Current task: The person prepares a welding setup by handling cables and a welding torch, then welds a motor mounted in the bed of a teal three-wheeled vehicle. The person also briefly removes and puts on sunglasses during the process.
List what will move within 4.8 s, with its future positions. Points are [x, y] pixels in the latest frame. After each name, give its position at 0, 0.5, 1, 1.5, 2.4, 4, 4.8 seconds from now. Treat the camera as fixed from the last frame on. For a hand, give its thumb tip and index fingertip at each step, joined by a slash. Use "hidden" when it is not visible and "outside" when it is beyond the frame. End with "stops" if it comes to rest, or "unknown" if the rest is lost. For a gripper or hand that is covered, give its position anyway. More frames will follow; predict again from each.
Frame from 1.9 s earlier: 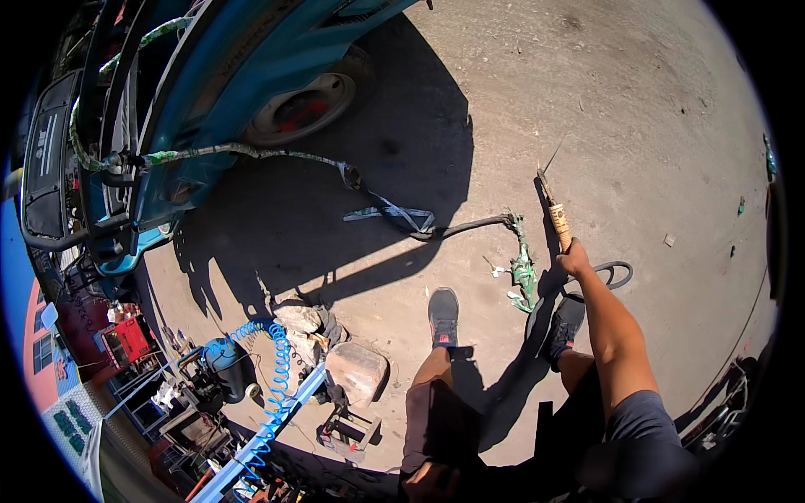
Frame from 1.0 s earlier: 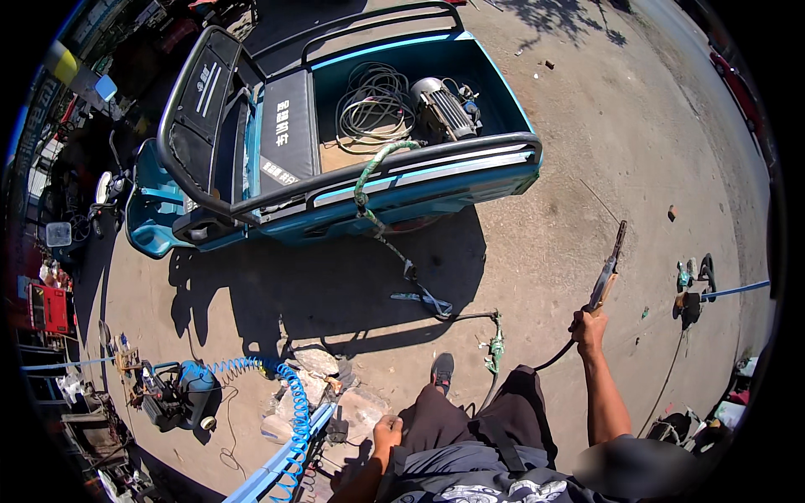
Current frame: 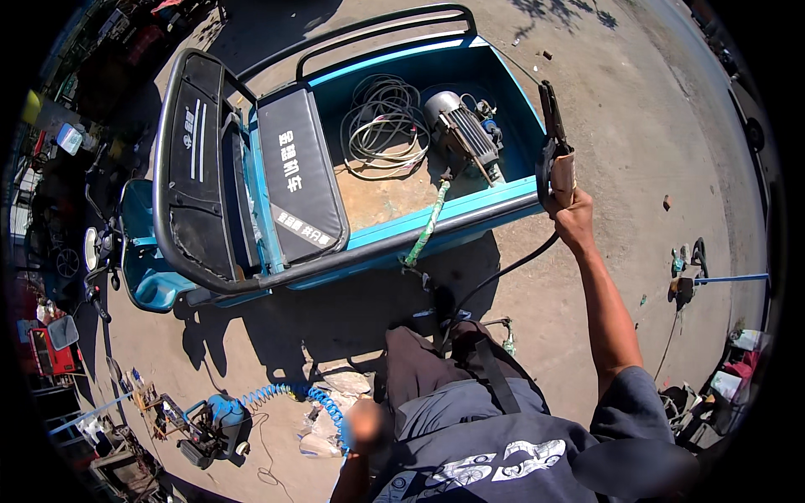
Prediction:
welding electrode holder with black cable: [558, 166] [525, 62] [465, 77] [492, 36] [463, 164] [462, 161] [463, 157]
left hand: [374, 403]/[375, 402] [332, 336]/[333, 336] [352, 266]/[350, 265] [363, 230]/[359, 243] stops
right hand: [547, 199]/[550, 195] [509, 97]/[511, 98] [474, 104]/[477, 105] [503, 57]/[506, 54] [478, 170]/[481, 163] [475, 167]/[476, 161] [473, 163]/[478, 161]

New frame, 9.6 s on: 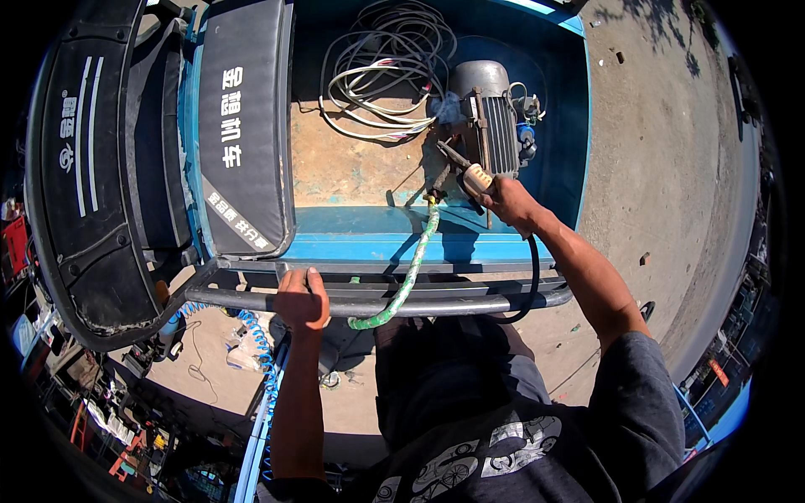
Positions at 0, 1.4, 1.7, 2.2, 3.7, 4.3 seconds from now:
welding electrode holder with black cable: [475, 177] [578, 209] [590, 234] [604, 227] [602, 211] [613, 176]
small round black part: hidden hidden hidden [303, 264] [526, 251] hidden
left hand: [311, 270]/[308, 281] [318, 260]/[310, 272] [319, 260]/[310, 268] [317, 258]/[311, 263] [536, 254]/[527, 255] [503, 210]/[499, 211]
right hand: [484, 197]/[488, 190] [568, 230]/[567, 226] [581, 251]/[574, 249] [597, 249]/[585, 246] [594, 234]/[585, 228] [606, 195]/[599, 199]

